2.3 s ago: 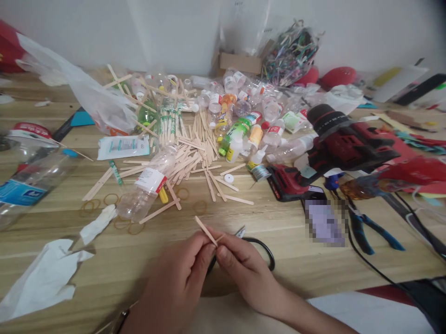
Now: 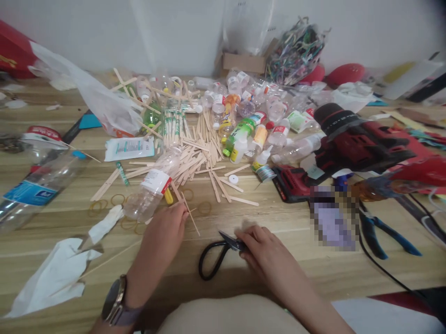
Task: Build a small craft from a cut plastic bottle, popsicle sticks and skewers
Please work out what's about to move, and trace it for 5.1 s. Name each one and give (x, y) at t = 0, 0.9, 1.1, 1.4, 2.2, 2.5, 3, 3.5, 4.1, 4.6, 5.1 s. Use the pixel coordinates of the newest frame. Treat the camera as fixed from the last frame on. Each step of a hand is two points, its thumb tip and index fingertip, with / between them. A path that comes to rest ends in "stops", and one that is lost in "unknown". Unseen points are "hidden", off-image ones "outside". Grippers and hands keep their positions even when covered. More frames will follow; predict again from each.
black-handled scissors: (224, 248) (266, 241) (276, 237) (282, 243) (267, 229) (253, 224) (251, 222) (250, 229) (242, 233) (252, 222) (246, 234)
plain popsicle stick: (244, 201) (244, 201) (245, 203) (244, 202) (242, 236) (241, 237) (240, 238) (235, 240) (233, 242) (236, 238) (226, 243)
left hand: (182, 212)/(186, 218) (232, 195)/(230, 200) (230, 196)/(230, 201) (230, 195)/(230, 199) (228, 242)/(233, 250) (227, 240)/(229, 250) (218, 245)/(225, 253) (219, 253)/(228, 252) (221, 256)/(228, 249) (218, 256)/(227, 249) (202, 253)/(214, 252)
right hand: (247, 253)/(235, 236) (279, 252)/(263, 244) (275, 249)/(267, 246) (269, 244)/(265, 254) (266, 237)/(262, 238) (254, 233)/(253, 234) (252, 230)/(252, 234) (256, 238)/(259, 236) (262, 240)/(255, 239) (259, 228)/(262, 223) (261, 236)/(258, 237)

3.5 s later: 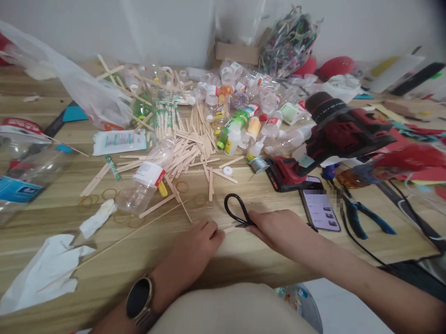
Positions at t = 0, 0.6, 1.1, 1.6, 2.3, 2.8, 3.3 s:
black-handled scissors: (244, 218) (237, 222) (246, 211) (240, 222) (238, 223) (227, 220) (226, 222)
plain popsicle stick: (229, 228) (228, 230) (232, 227) (222, 232) stops
left hand: (215, 241)/(223, 240) (217, 244)/(223, 238) (214, 244)/(222, 238) (198, 243)/(210, 241) (197, 244)/(208, 244) (189, 232)/(199, 230) (192, 242)/(194, 250)
right hand: (250, 225)/(253, 223) (256, 227)/(249, 226) (253, 216)/(255, 211) (254, 224)/(252, 225) (258, 226)/(248, 225) (239, 225)/(241, 225) (232, 218)/(234, 215)

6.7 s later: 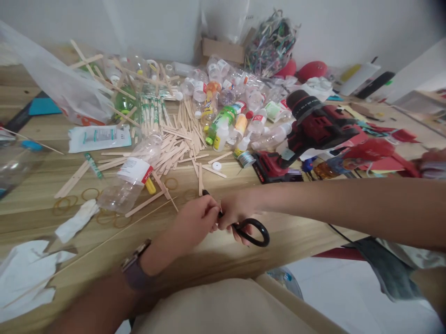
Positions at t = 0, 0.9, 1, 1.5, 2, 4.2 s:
black-handled scissors: (238, 227) (230, 216) (254, 221) (258, 220) (258, 220) (221, 227)
plain popsicle stick: (220, 208) hidden hidden hidden (288, 209) hidden
left hand: (216, 208)/(219, 218) (217, 218)/(220, 219) (212, 220)/(217, 225) (217, 221)/(215, 227) (215, 224)/(218, 229) (204, 255)/(211, 251)
right hand: (219, 232)/(221, 235) (235, 225)/(237, 228) (236, 227)/(242, 226) (328, 204)/(316, 202) (277, 207)/(264, 201) (232, 232)/(235, 232)

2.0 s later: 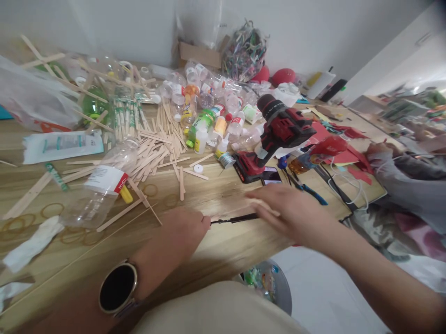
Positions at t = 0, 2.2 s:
black-handled scissors: (237, 219) (200, 230)
left hand: (198, 228)/(201, 232) (187, 262)/(195, 256)
right hand: (253, 205)/(242, 200) (215, 234)/(218, 234)

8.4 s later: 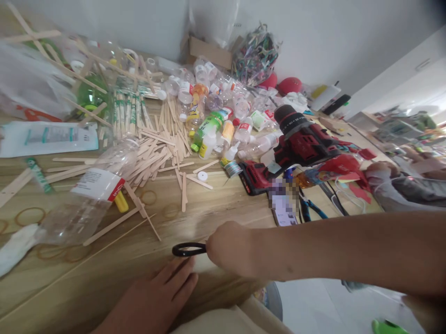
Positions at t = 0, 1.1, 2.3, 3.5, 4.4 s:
black-handled scissors: (201, 249) (219, 253) (237, 239) (217, 247) (202, 264)
plain popsicle stick: hidden (196, 266) hidden (192, 252) (195, 237)
left hand: (166, 291)/(198, 280) (182, 265)/(189, 268) (191, 284)/(190, 287) (189, 252)/(197, 267) (188, 260)/(198, 270)
right hand: (227, 258)/(224, 266) (232, 239)/(229, 250) (230, 247)/(238, 250) (205, 258)/(214, 274) (220, 258)/(213, 268)

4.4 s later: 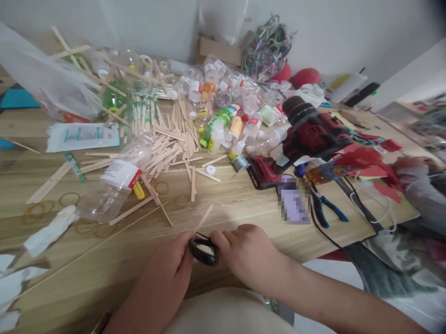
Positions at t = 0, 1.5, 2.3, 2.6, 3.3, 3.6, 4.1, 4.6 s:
black-handled scissors: (208, 248) (209, 245) (213, 239) (220, 232) (217, 237) (208, 247) (210, 233) (208, 231)
plain popsicle stick: (202, 223) (200, 222) (203, 216) (198, 222) (204, 218) (201, 220) (197, 212) (196, 211)
left hand: (195, 241)/(205, 252) (194, 239)/(201, 253) (195, 236)/(199, 257) (195, 235)/(201, 254) (197, 237)/(203, 255) (188, 245)/(199, 253) (184, 238)/(188, 243) (183, 239)/(188, 241)
right hand: (226, 244)/(218, 252) (214, 243)/(215, 248) (207, 248)/(214, 251) (213, 240)/(225, 250) (211, 245)/(217, 245) (216, 246)/(217, 250) (199, 240)/(203, 249) (200, 238)/(204, 247)

